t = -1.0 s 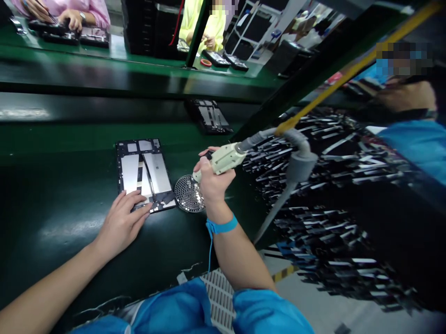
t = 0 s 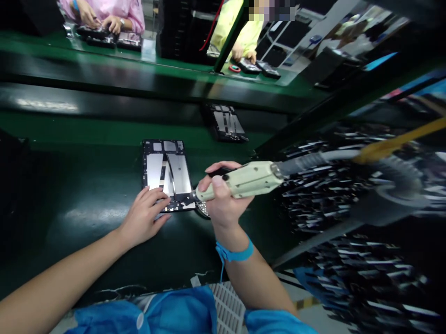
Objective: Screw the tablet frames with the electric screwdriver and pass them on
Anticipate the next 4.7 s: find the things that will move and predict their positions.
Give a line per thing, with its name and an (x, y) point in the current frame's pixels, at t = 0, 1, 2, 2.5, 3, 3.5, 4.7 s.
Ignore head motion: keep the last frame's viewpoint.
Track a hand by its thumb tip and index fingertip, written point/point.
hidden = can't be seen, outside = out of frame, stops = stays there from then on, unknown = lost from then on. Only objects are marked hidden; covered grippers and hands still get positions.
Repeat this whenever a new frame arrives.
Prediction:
pale green electric screwdriver: (245, 181) (203, 183) (259, 194) (256, 181) (256, 162) (240, 172) (243, 176)
black and silver tablet frame: (167, 175) (166, 163) (115, 112) stops
black and silver tablet frame: (226, 122) (226, 122) hidden (191, 129) (157, 230) (181, 249) (241, 250)
left hand: (167, 213)/(172, 202) (166, 199)/(169, 189) unknown
right hand: (212, 175)/(219, 166) (176, 185)/(182, 174) (239, 190)/(247, 182) (234, 178)/(233, 171) (228, 160)/(235, 157) (215, 171)/(220, 163) (219, 176)/(221, 169)

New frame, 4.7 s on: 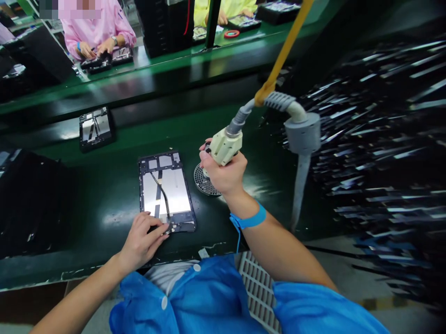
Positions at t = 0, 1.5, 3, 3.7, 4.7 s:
pale green electric screwdriver: (225, 147) (227, 149) (187, 173) (228, 147) (183, 168)
black and silver tablet frame: (165, 191) (153, 163) (147, 159) (151, 161) (147, 164)
left hand: (162, 232)/(170, 225) (166, 201)/(170, 196) (168, 198)/(174, 193) (169, 198)/(174, 193) (175, 201)/(174, 189)
right hand: (201, 152)/(204, 145) (204, 153)/(209, 143) (162, 181)/(164, 172) (206, 148)/(212, 141) (162, 175)/(165, 163)

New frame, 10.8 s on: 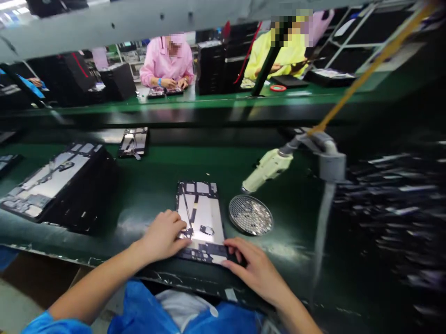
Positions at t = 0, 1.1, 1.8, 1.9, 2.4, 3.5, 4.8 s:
pale green electric screwdriver: (268, 170) (268, 170) (268, 170) (268, 170) (284, 172) (280, 182) (234, 196)
black and silver tablet frame: (201, 221) (207, 224) (203, 219) (203, 217) (206, 201) (206, 194) (208, 189)
left hand: (191, 241)/(188, 231) (203, 265)/(202, 253) (202, 261)/(208, 258) (202, 262)/(209, 259) (204, 235)/(212, 233) (203, 225)/(210, 224) (212, 223)/(215, 216)
right hand: (227, 261)/(225, 248) (231, 252)/(231, 242) (231, 252)/(231, 244) (232, 252)/(232, 244) (257, 172)/(271, 161) (259, 182)/(268, 177) (216, 197)/(219, 192)

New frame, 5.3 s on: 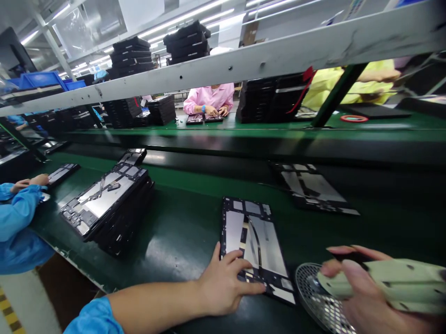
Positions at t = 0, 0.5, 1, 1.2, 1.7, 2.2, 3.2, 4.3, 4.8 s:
pale green electric screwdriver: (339, 283) (372, 285) (408, 287) (404, 285) (400, 286) (352, 297) (292, 285) (337, 279) (331, 273)
black and silver tablet frame: (254, 246) (255, 245) (255, 244) (256, 245) (256, 245) (248, 243) (245, 237) (208, 175) (199, 186)
black and silver tablet frame: (313, 186) (313, 186) (313, 186) (313, 186) (313, 186) (313, 186) (313, 186) (313, 186) (275, 179)
left hand: (247, 291)/(264, 289) (240, 293)/(259, 292) (236, 288)/(253, 291) (238, 289)/(253, 291) (238, 291)/(253, 291) (244, 295)/(250, 278) (241, 289)/(248, 275) (191, 185)/(187, 182) (218, 177)/(211, 175)

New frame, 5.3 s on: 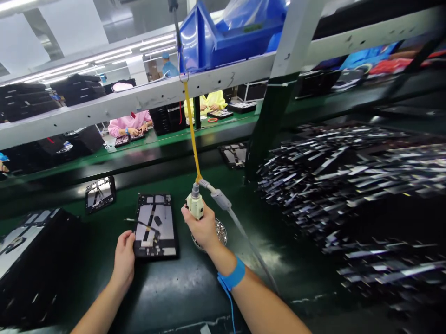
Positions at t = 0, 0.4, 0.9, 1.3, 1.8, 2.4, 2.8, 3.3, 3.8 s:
pale green electric screwdriver: (196, 206) (193, 204) (192, 204) (194, 206) (197, 203) (210, 213) (208, 212) (205, 212) (176, 230)
black and silver tablet frame: (155, 225) (166, 263) (166, 262) (167, 263) (166, 258) (161, 229) (162, 227) (161, 225) (160, 224)
left hand: (132, 230)/(133, 231) (142, 288)/(139, 284) (168, 295)/(169, 296) (163, 325)/(170, 312) (166, 324)/(176, 311) (164, 270)/(171, 263) (165, 267)/(171, 262) (167, 261)/(173, 257) (167, 261)/(174, 256)
right hand: (183, 208)/(185, 205) (180, 209)/(183, 205) (180, 209)/(183, 206) (179, 211)/(183, 207) (181, 211)/(185, 205) (192, 214)/(195, 206) (191, 213)/(195, 206) (188, 212)/(191, 206) (161, 238)/(164, 225)

